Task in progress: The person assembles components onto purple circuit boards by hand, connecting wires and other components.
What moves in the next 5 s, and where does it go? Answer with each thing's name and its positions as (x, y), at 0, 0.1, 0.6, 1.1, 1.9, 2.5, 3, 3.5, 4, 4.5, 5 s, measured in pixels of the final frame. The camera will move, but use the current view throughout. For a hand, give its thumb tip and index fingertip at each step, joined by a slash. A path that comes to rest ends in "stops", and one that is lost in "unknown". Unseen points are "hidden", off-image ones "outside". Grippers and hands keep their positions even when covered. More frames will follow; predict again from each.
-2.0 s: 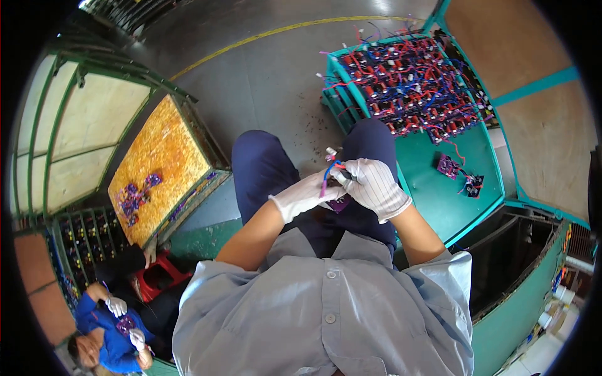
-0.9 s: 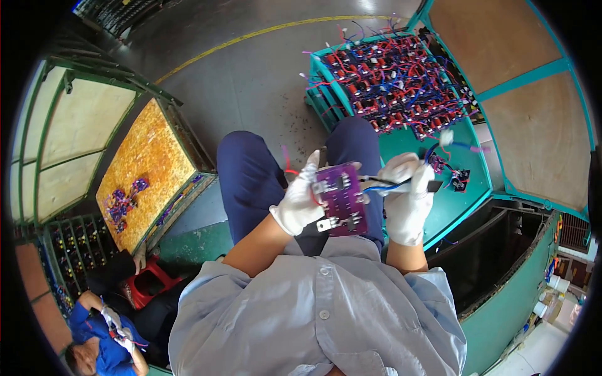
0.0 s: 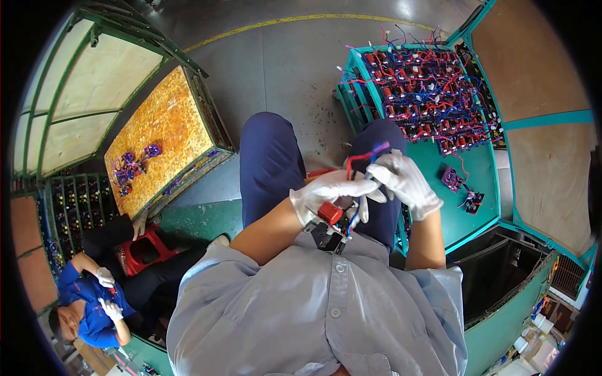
purple circuit board with wires: (331, 224) (339, 189) (359, 202) (375, 192) (371, 178) (380, 185) (371, 165) (378, 163) (377, 165) (381, 166) (400, 166)
small flat hand tool: hidden hidden hidden hidden hidden (422, 184) (403, 196) (402, 198) (394, 201) (378, 211) (389, 207)
left hand: (364, 175)/(372, 192) (333, 143)/(346, 150) (357, 149)/(359, 163) (352, 165)/(356, 144) (331, 153)/(345, 163) (335, 169)/(349, 143) (340, 153)/(339, 130) (344, 167)/(353, 155) (301, 149)/(348, 154) (304, 154)/(347, 157) (362, 172)/(368, 166)
right hand: (368, 173)/(373, 180) (384, 191)/(386, 163) (377, 193)/(364, 161) (388, 187)/(386, 154) (375, 189)/(390, 151) (405, 172)/(389, 147) (371, 196)/(388, 147) (400, 182)/(392, 155) (428, 184)/(388, 158) (434, 183)/(388, 160) (433, 183)/(397, 166)

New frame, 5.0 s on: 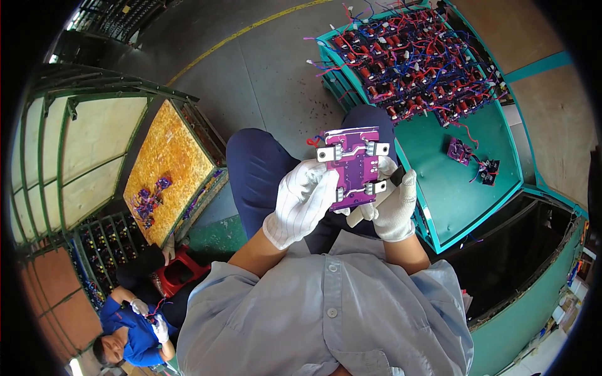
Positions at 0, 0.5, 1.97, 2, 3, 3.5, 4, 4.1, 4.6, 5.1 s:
purple circuit board with wires: (353, 169) (379, 174) (490, 111) stops
purple circuit board with wires: (488, 172) (488, 172) hidden hidden (490, 167) (465, 232) (399, 211) (372, 209) (339, 199) (312, 182)
small flat hand tool: (370, 206) (383, 210) hidden hidden (489, 203) hidden hidden hidden hidden hidden
left hand: (328, 177)/(334, 168) (351, 186)/(357, 177) (420, 146)/(430, 138) (419, 146)/(430, 138) (420, 151)/(429, 148) (415, 198)/(429, 194) (391, 231)/(383, 146) (373, 222)/(365, 137) (344, 190)/(317, 183) (310, 157)/(332, 124)
right hand: (419, 169)/(371, 159) (395, 160)/(373, 153) (489, 109)/(492, 109) (488, 109)/(491, 108) (473, 177)/(475, 174) (466, 218)/(469, 224) (420, 185)/(421, 187) (403, 182)/(404, 182) (356, 143)/(364, 161) (346, 145)/(346, 144)

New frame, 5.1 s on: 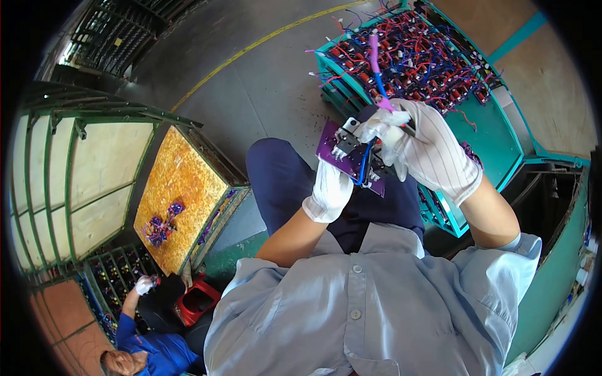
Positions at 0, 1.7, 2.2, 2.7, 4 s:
purple circuit board with wires: (353, 158) (341, 186) (343, 167) (366, 182) (370, 167)
left hand: (338, 148)/(349, 120) (339, 156)/(355, 159) (304, 138)/(358, 143) (347, 151)/(342, 129) (321, 134)/(317, 111)
right hand: (373, 127)/(372, 128) (347, 156)/(336, 142) (351, 193)/(352, 181) (376, 154)/(376, 152) (389, 130)/(386, 149)

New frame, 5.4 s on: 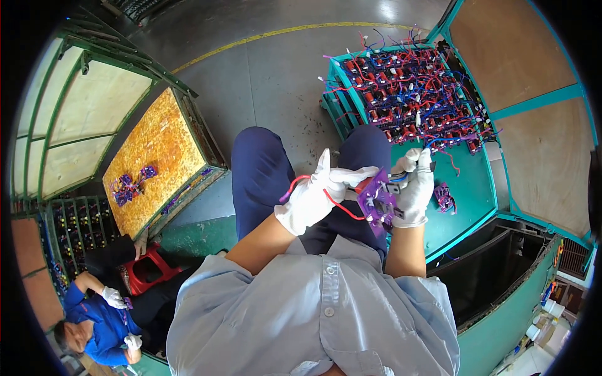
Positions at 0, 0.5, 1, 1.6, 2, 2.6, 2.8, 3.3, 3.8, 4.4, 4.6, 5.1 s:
purple circuit board with wires: (376, 201) (354, 195) (340, 227) (329, 188) (354, 194) (363, 179) (371, 180) (358, 201) (357, 187) (343, 184) (348, 172) (353, 167)
small flat hand tool: hidden hidden hidden hidden hidden hidden (351, 210) (396, 209) (389, 209) (381, 210) (378, 211) (392, 208)
left hand: (326, 150)/(369, 164) (318, 151)/(357, 159) (319, 202)/(350, 180) (309, 143)/(324, 157) (299, 151)/(310, 169) (322, 162)/(337, 173) (337, 175)/(320, 108) (350, 216)/(356, 176) (337, 176)/(340, 172) (312, 163)/(318, 158) (331, 168)/(331, 148) (337, 195)/(306, 123)
right hand: (430, 149)/(415, 158) (431, 157)/(409, 157) (356, 148)/(353, 152) (321, 226)/(327, 157) (351, 199)/(346, 164) (376, 161)/(360, 147) (401, 163)/(366, 142) (385, 238)/(381, 144) (349, 195)/(374, 161) (377, 188)/(381, 145) (341, 210)/(367, 157) (362, 200)/(378, 154)

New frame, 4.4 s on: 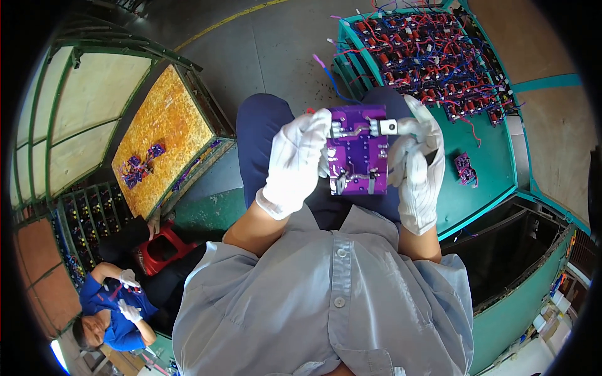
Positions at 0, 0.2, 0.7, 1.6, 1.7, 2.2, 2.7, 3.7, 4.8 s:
purple circuit board with wires: (358, 150) (363, 137) (368, 131) (368, 142) (371, 143) (394, 144) (428, 176) (436, 118) (436, 118)
purple circuit board with wires: (465, 168) (465, 168) (465, 168) (465, 168) (465, 168) (465, 168) (465, 168) (465, 168) (395, 169)
small flat hand tool: (401, 181) (398, 181) (413, 179) (418, 176) (421, 177) (412, 177) (404, 191) hidden (405, 207)
left hand: (321, 127)/(329, 121) (344, 131)/(343, 110) (351, 162)/(313, 81) (336, 140)/(337, 97) (342, 143)/(344, 97) (358, 142)/(364, 108) (414, 153)/(436, 150) (390, 127)/(400, 115) (391, 192)/(395, 122)
right hand: (398, 155)/(400, 107) (356, 180)/(384, 120) (380, 169)/(397, 117) (407, 180)/(383, 129) (410, 179)/(387, 131) (425, 173)/(400, 140) (438, 160)/(414, 148) (436, 158)/(449, 150) (433, 145)/(419, 130)

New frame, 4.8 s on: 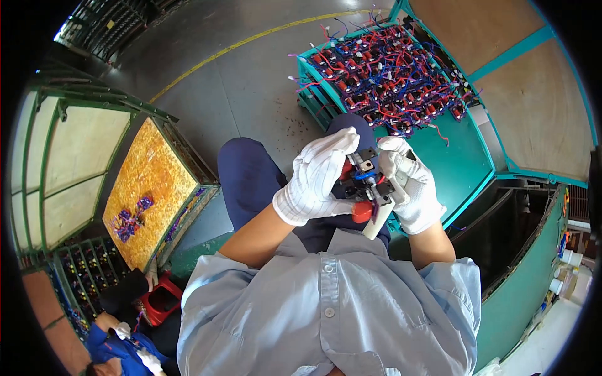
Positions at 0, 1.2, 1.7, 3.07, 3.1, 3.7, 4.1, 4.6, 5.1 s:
purple circuit board with wires: (365, 185) (352, 225) (354, 197) (331, 225) (325, 221) (344, 203) (343, 179) (345, 175) (341, 169)
small flat hand tool: (381, 216) hidden hidden hidden hidden hidden hidden hidden (369, 206)
left hand: (366, 206)/(352, 144) (343, 185)/(366, 153) (329, 168)/(329, 158) (325, 154)/(343, 157) (319, 148)/(340, 150) (322, 176)/(315, 177) (309, 122)/(299, 113) (324, 156)/(328, 153) (312, 150)/(334, 149)
right hand: (394, 155)/(379, 144) (359, 218)/(352, 218) (360, 167)/(360, 116) (359, 192)/(334, 177) (353, 193)/(328, 172) (333, 168)/(330, 178) (347, 157)/(342, 167) (375, 149)/(372, 123) (419, 163)/(407, 177)

